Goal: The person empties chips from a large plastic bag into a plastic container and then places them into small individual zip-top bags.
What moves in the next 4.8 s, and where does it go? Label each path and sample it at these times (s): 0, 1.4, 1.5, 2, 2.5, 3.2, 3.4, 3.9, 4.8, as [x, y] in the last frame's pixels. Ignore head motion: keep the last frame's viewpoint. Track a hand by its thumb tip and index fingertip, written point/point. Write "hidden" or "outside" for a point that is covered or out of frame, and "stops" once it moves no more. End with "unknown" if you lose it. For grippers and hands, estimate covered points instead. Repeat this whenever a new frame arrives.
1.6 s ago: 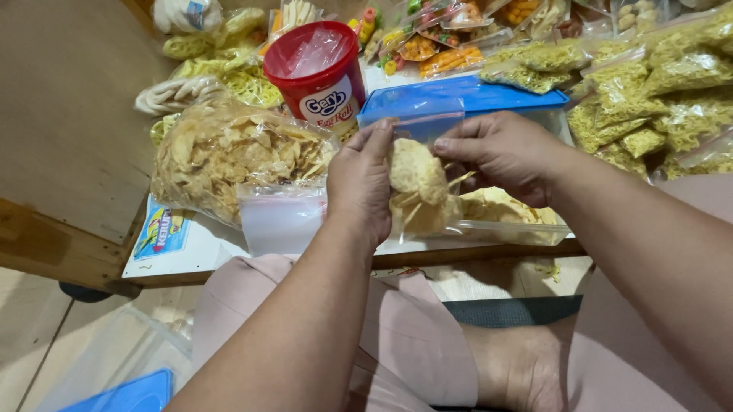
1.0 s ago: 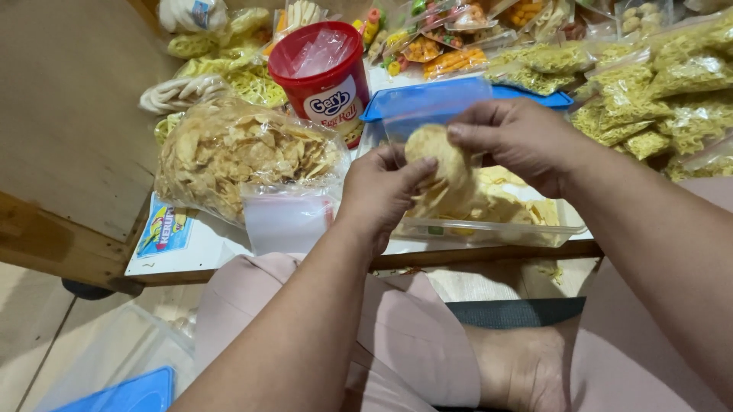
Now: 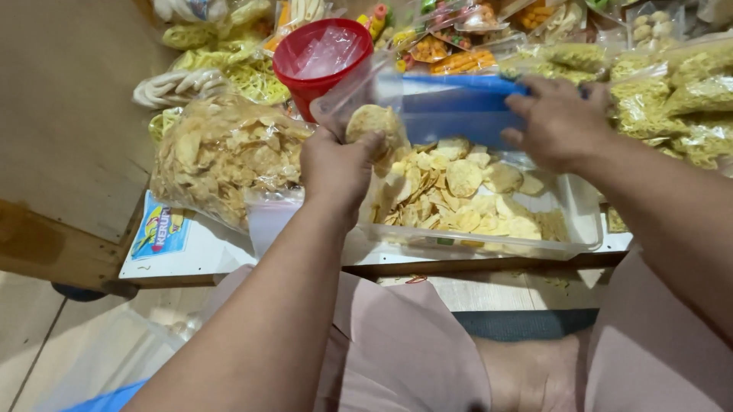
small zip-top bag with chips: [366, 120] [519, 103] [583, 88] outside outside outside outside [569, 78] [420, 129]
blue rectangular container lid: [487, 103] outside outside outside outside outside outside hidden hidden
left hand: [382, 136]/[369, 131] [519, 118]/[495, 111] [589, 104]/[571, 100] outside outside outside outside [519, 220]/[493, 191] [437, 191]/[446, 190]
right hand: [501, 135]/[504, 102] outside outside outside outside outside outside [616, 68]/[619, 68] [445, 118]/[444, 115]

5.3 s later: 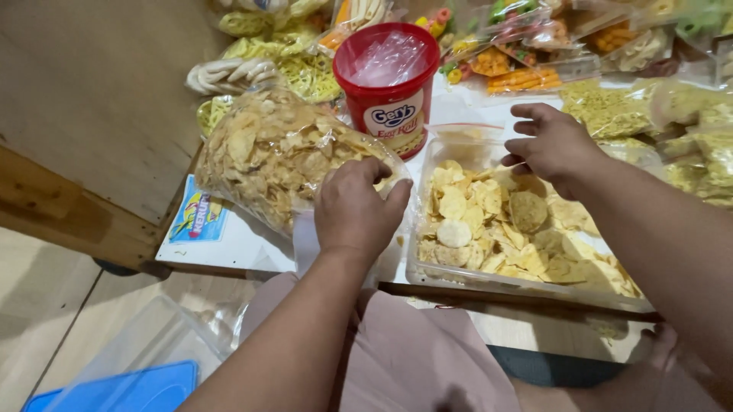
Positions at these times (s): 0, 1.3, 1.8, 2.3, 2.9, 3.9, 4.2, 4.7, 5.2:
empty clear zip-top bag: hidden hidden hidden [345, 251] [385, 167] [526, 237] [519, 242] [503, 238] [524, 254]
left hand: [403, 186]/[386, 176] [360, 236]/[367, 237] [351, 239]/[353, 231] [346, 233]/[349, 234] [355, 113]/[364, 110] [527, 238]/[464, 208] [515, 238]/[510, 224] [507, 210]/[493, 210] [511, 226]/[498, 227]
right hand: [510, 145]/[519, 109] [559, 226]/[548, 213] [564, 225]/[552, 215] [559, 226]/[549, 216] [552, 214]/[547, 207] [546, 242]/[539, 230] [527, 258]/[514, 232] [537, 253]/[520, 251] [552, 218]/[558, 163]

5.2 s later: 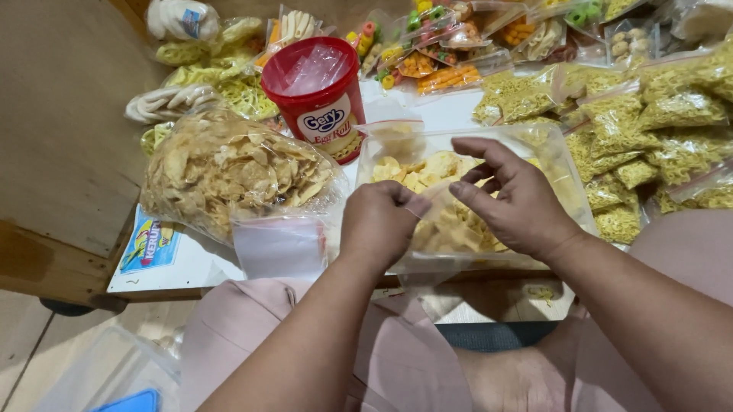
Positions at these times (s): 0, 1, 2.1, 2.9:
empty clear zip-top bag: [441, 227] [430, 229] [442, 210] [438, 204]
left hand: [428, 204]/[420, 207] [439, 197]/[409, 184] [431, 189]/[439, 200] [429, 188]/[435, 203]
right hand: [456, 189]/[453, 141] [448, 190]/[441, 189] [434, 194]/[436, 191] [437, 197]/[431, 191]

